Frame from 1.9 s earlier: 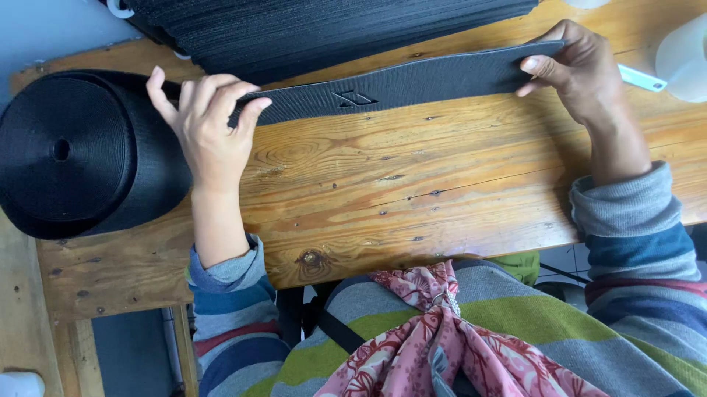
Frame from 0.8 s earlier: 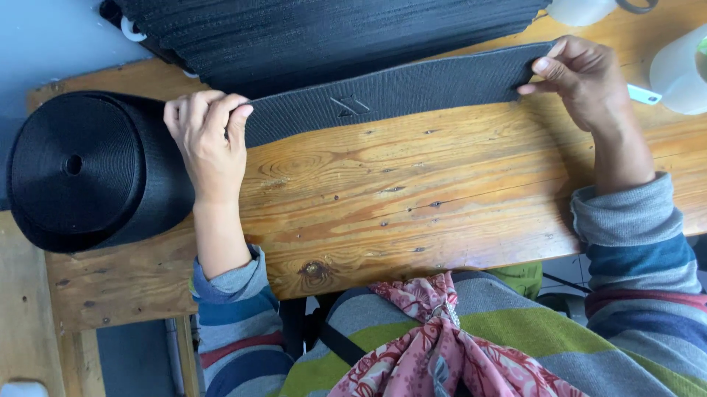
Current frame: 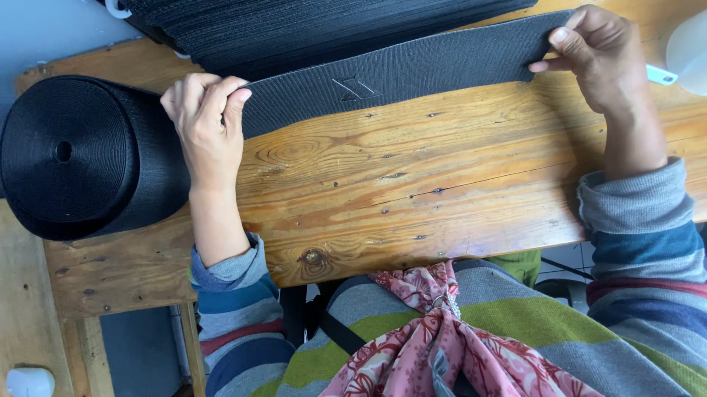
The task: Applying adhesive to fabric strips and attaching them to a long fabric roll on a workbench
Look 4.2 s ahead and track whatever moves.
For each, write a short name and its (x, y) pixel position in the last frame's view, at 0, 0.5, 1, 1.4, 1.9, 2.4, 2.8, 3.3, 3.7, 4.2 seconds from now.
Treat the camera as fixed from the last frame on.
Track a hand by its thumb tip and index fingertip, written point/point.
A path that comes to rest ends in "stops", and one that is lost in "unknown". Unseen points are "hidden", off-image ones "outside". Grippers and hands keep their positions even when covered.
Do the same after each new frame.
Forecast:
black fabric strip with logo: (403, 72) (404, 71) (407, 69) (409, 82) (414, 80) (409, 83) (412, 87) (412, 80) (386, 85) (378, 106)
left hand: (246, 92)/(243, 83) (249, 91)/(246, 85) (251, 93)/(249, 84) (242, 94)/(237, 90) (225, 87)/(221, 87) (221, 94)/(224, 96) (220, 94)/(226, 98) (217, 89)/(224, 91) (201, 90)/(203, 93) (188, 117)/(188, 120)
right hand: (552, 32)/(563, 45) (552, 30)/(563, 46) (558, 32)/(568, 41) (604, 42)/(609, 41) (598, 62)/(588, 35) (625, 58)/(610, 50) (622, 51)/(600, 35) (607, 58)/(606, 46) (590, 48)/(598, 53) (574, 68)/(583, 78)

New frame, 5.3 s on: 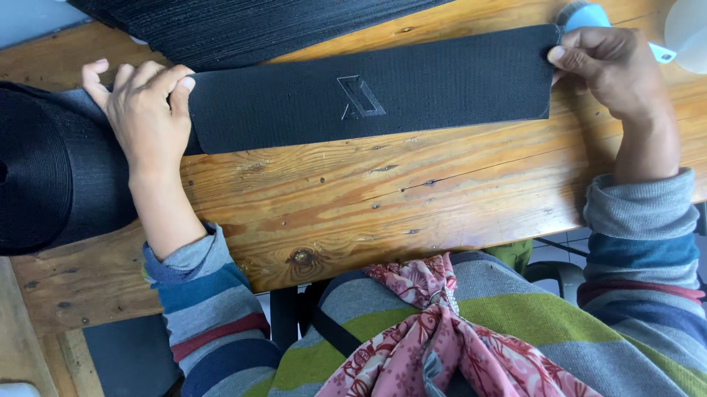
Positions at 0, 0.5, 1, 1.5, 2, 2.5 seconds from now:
left hand: (184, 76)/(191, 77) (193, 82)/(199, 82) stops
right hand: (551, 51)/(554, 65) (543, 56)/(548, 64) (549, 48)/(549, 55) (544, 44)/(548, 48) (545, 44)/(545, 50) (544, 55)/(549, 58)

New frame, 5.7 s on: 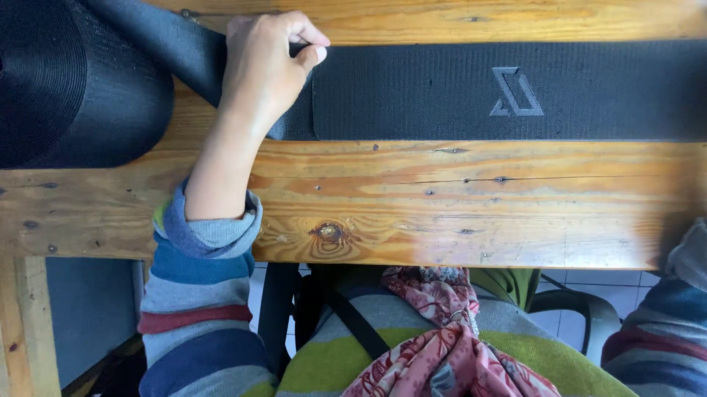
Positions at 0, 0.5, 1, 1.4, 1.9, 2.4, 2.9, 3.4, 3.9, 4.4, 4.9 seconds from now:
black fabric strip with logo: (530, 92) (530, 97) (512, 99) (520, 98) (528, 100) (535, 100) (562, 112) (570, 117) (566, 117) (559, 110) (552, 112)
large black fabric roll: (66, 83) (66, 83) (66, 83) (66, 83) (66, 83) (61, 92) (62, 105) (59, 117) stops
left hand: (323, 52)/(326, 51) (324, 57)/(327, 55) (322, 57)/(324, 57) (319, 56)/(318, 52) (126, 60)/(21, 21) (131, 135)/(62, 97) (121, 158)/(61, 121) (256, 107)/(236, 58) (300, 87)/(311, 50) (332, 67)/(337, 67) (348, 77)/(350, 79)

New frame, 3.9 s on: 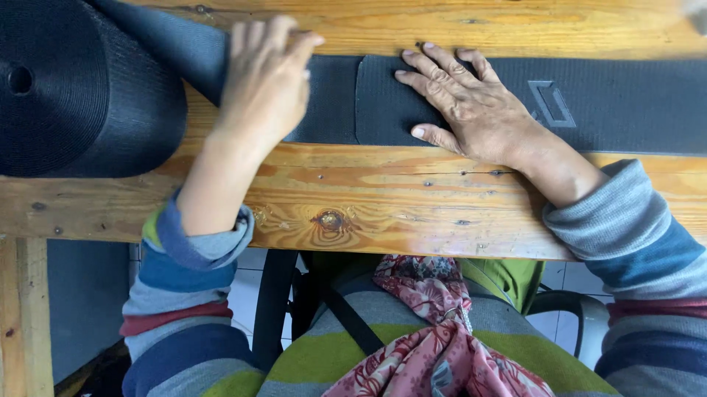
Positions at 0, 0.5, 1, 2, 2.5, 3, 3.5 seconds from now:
black fabric strip with logo: (563, 105) (557, 97) (550, 99) (544, 93) stops
left hand: (307, 75)/(318, 39) (339, 57)/(343, 57) (354, 65)/(355, 68) (357, 70)/(364, 59) (357, 72)/(360, 60) (356, 82)/(340, 92) (358, 88)/(339, 95)
right hand: (414, 129)/(400, 72) (412, 131)/(397, 74) (410, 135)/(393, 77) (410, 135)/(392, 76) (411, 137)/(392, 78) (412, 144)/(389, 89) (411, 144)/(387, 89)

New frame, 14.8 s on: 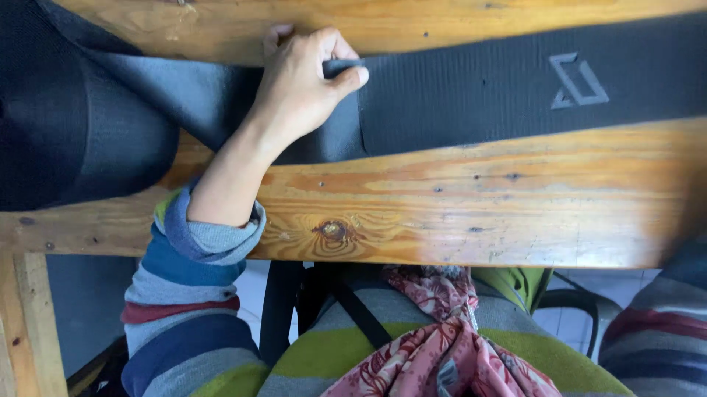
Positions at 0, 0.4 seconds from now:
black fabric strip with logo: (585, 79) (567, 71)

